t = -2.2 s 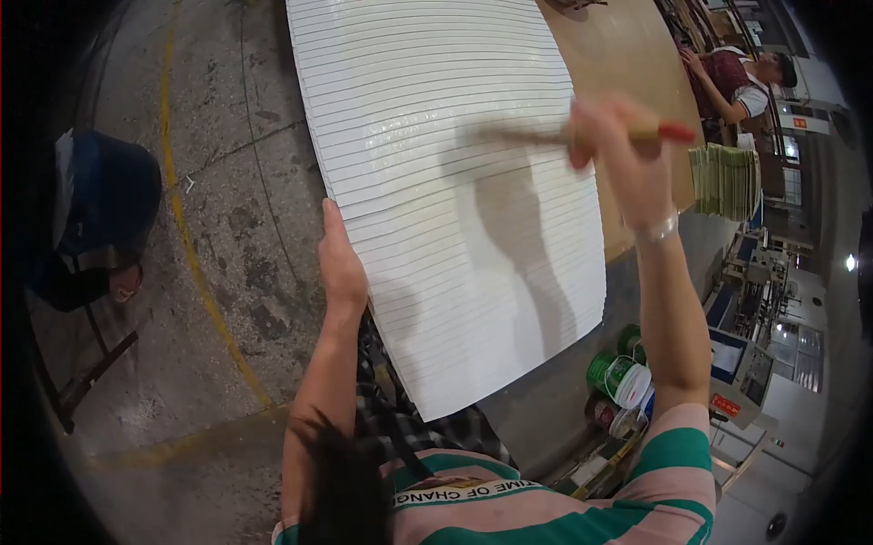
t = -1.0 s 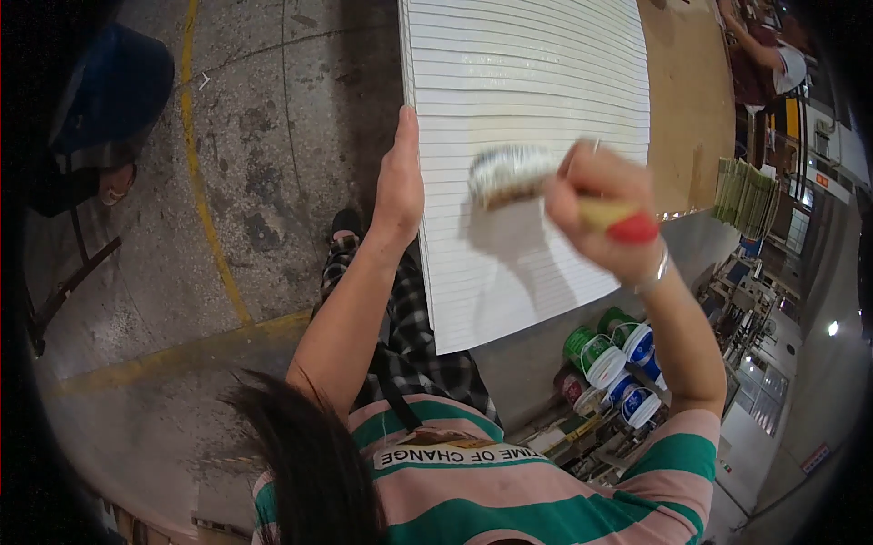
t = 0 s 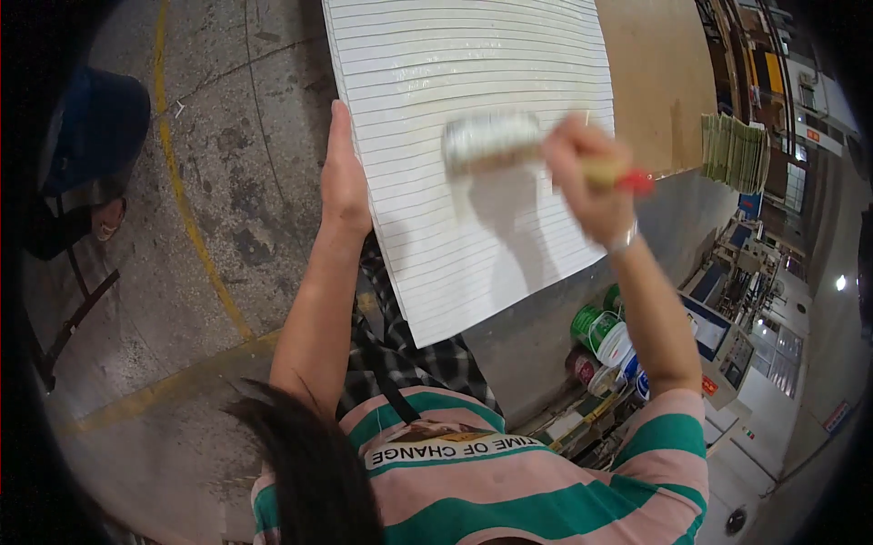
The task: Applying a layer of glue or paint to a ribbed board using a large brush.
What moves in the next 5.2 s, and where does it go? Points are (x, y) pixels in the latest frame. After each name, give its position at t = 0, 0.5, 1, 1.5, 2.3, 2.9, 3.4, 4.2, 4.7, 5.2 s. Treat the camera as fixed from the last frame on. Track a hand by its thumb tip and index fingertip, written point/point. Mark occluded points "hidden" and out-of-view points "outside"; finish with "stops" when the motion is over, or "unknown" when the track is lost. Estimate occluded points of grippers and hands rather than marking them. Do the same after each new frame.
wide wooden brush with red tip: (546, 157) (559, 181) (568, 35) (638, 139) (580, 254) (453, 463) (386, 504) (729, 245) (672, 123) (689, 139)
plastic-lined glue pan with handle and yellow ties: outside outside outside outside outside (622, 30) (635, 99) (660, 108) stops
left hand: (342, 102)/(389, 89) (320, 135)/(364, 121) (204, 227)/(226, 239) outside outside outside (586, 54)/(582, 46) outside (131, 207)/(125, 209) (204, 246)/(198, 246)
right hand: (549, 146)/(561, 161) (551, 160)/(571, 179) (570, 38)/(585, 73) (668, 132)/(655, 149) (638, 350)/(608, 328) (493, 517)/(472, 501) (410, 542)/(398, 525) (756, 269)/(743, 259) (685, 117)/(667, 125) (716, 146)/(697, 142)

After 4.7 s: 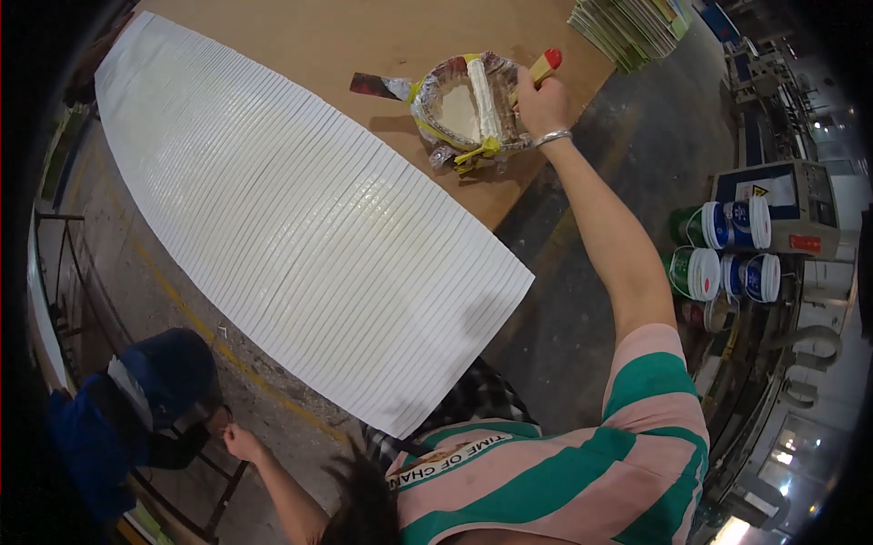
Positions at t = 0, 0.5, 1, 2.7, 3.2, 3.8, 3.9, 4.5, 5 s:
wide wooden brush with red tip: (522, 84) (543, 86) (555, 84) (483, 391) (411, 303) (458, 355) (394, 311) (370, 357) (329, 336)
left hand: (231, 422)/(229, 423) (288, 423)/(286, 423) (337, 400)/(350, 397) (365, 375)/(374, 348) (374, 390)/(378, 363) (353, 401)/(369, 367) (353, 398)/(369, 363) (353, 403)/(384, 365) (352, 403)/(383, 366)
right hand: (523, 67)/(524, 89) (572, 59)/(556, 76) (586, 66)/(575, 74) (484, 393)/(482, 389) (417, 302)/(412, 300) (442, 339)/(453, 342) (394, 305)/(400, 306) (363, 357)/(374, 351) (315, 337)/(323, 326)

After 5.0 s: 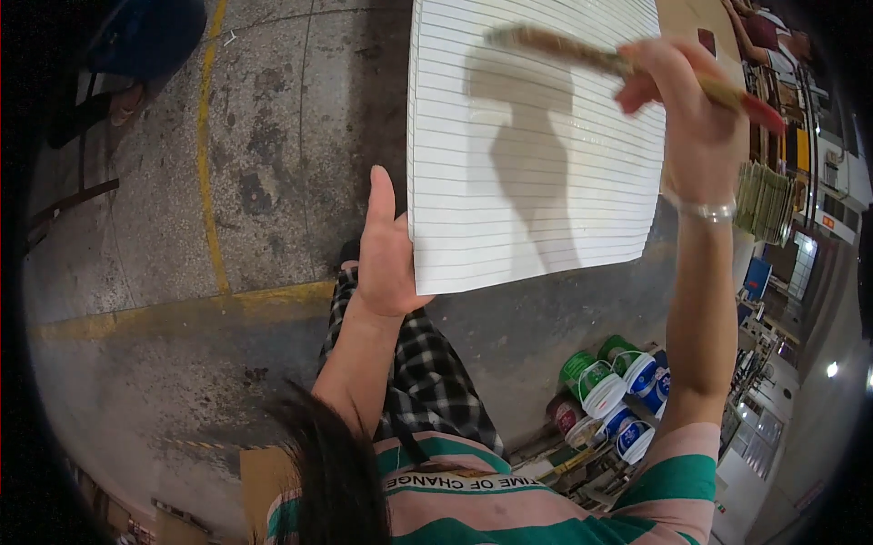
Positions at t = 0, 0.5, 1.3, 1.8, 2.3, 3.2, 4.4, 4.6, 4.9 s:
wide wooden brush with red tip: (628, 68) (619, 82) (588, 192) (606, 218) (618, 161) (573, 309) (563, 341) (567, 316) (597, 202)
left hand: (370, 175)/(479, 172) (365, 172)/(473, 170) (363, 169)/(473, 164) (362, 171)/(476, 165) (359, 170)/(479, 170) (346, 164)/(468, 154) (354, 155)/(469, 156) unknown
right hand: (646, 51)/(629, 57) (635, 85)/(623, 78) (603, 185)/(603, 201) (615, 214)/(622, 221) (646, 169)/(625, 175) (576, 306)/(593, 307) (563, 345)/(573, 344) (576, 325)/(588, 324) (612, 202)/(607, 194)

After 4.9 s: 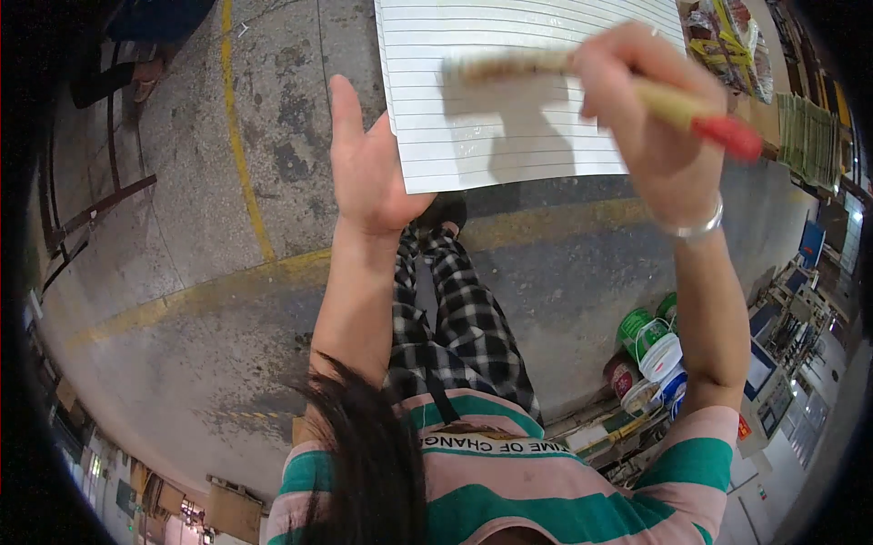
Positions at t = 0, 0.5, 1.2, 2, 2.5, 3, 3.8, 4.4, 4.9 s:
wide wooden brush with red tip: (589, 68) (573, 259) (658, 226) (706, 78) (688, 123) (715, 59) (723, 86) (698, 192) (727, 156)
right hand: (606, 64)/(600, 59) (570, 264)/(583, 255) (667, 238)/(670, 234) (711, 100)/(710, 105) (695, 107)/(697, 113) (729, 62)/(722, 70) (731, 83)/(722, 93) (717, 187)/(709, 194) (752, 154)/(733, 152)

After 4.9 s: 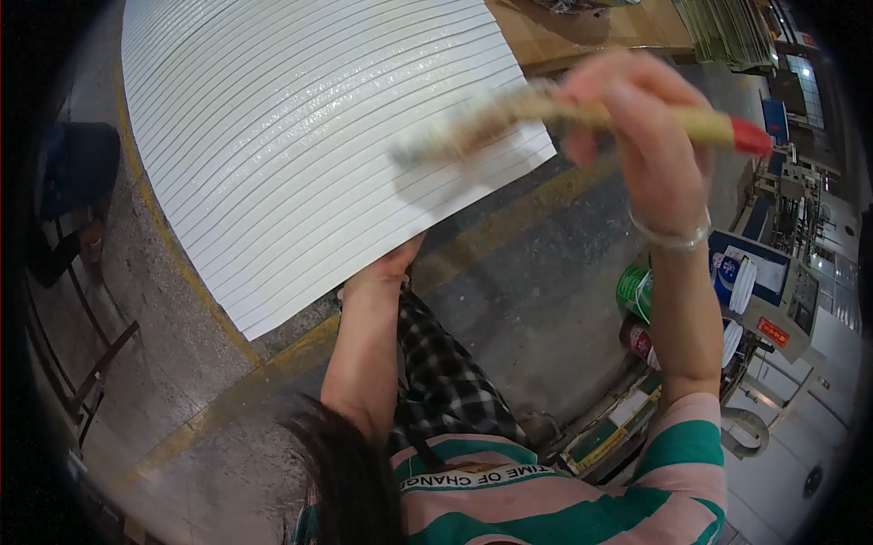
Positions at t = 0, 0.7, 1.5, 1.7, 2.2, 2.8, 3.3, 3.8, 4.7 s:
wide wooden brush with red tip: (570, 112) (573, 197) (586, 183) (567, 229) (580, 218) (496, 256) (535, 278) (533, 221) (412, 320)
left hand: (346, 184)/(377, 158) (326, 178)/(361, 144) (348, 145)/(395, 120) (342, 145)/(389, 117) (353, 144)/(394, 121) (288, 188)/(328, 148) (290, 181)/(343, 144) (284, 188)/(331, 151) (203, 254)/(239, 205)
right hand: (606, 85)/(580, 99) (597, 173)/(579, 183) (643, 178)/(613, 182) (605, 218)/(583, 225) (632, 217)/(604, 215) (509, 288)/(509, 268) (563, 299)/(552, 284) (546, 248)/(537, 233) (426, 332)/(423, 323)

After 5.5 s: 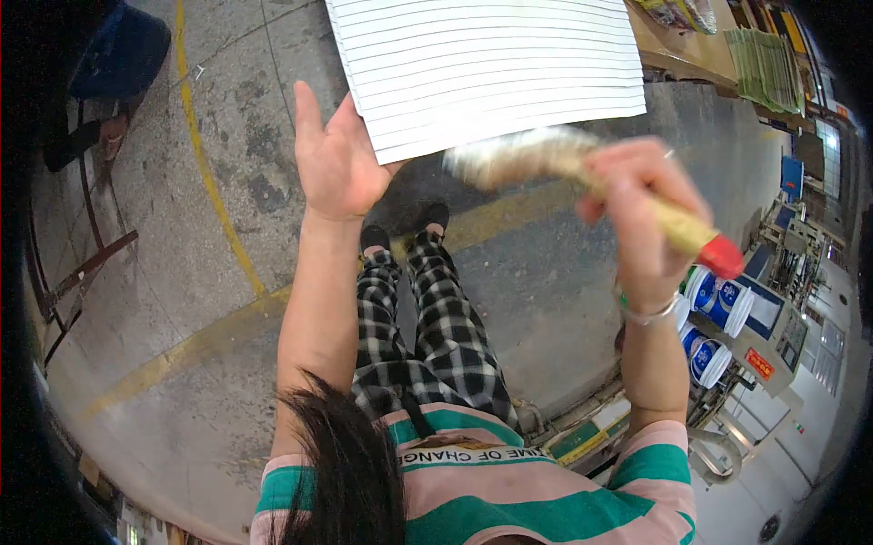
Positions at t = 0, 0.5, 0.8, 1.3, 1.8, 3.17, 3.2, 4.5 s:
wide wooden brush with red tip: (587, 170) (580, 83) (589, 103) (626, 122) outside outside outside outside
right hand: (604, 177)/(603, 175) (591, 103)/(595, 109) (619, 120)/(625, 126) (635, 103)/(639, 115) (643, 4)/(648, 9) outside outside outside

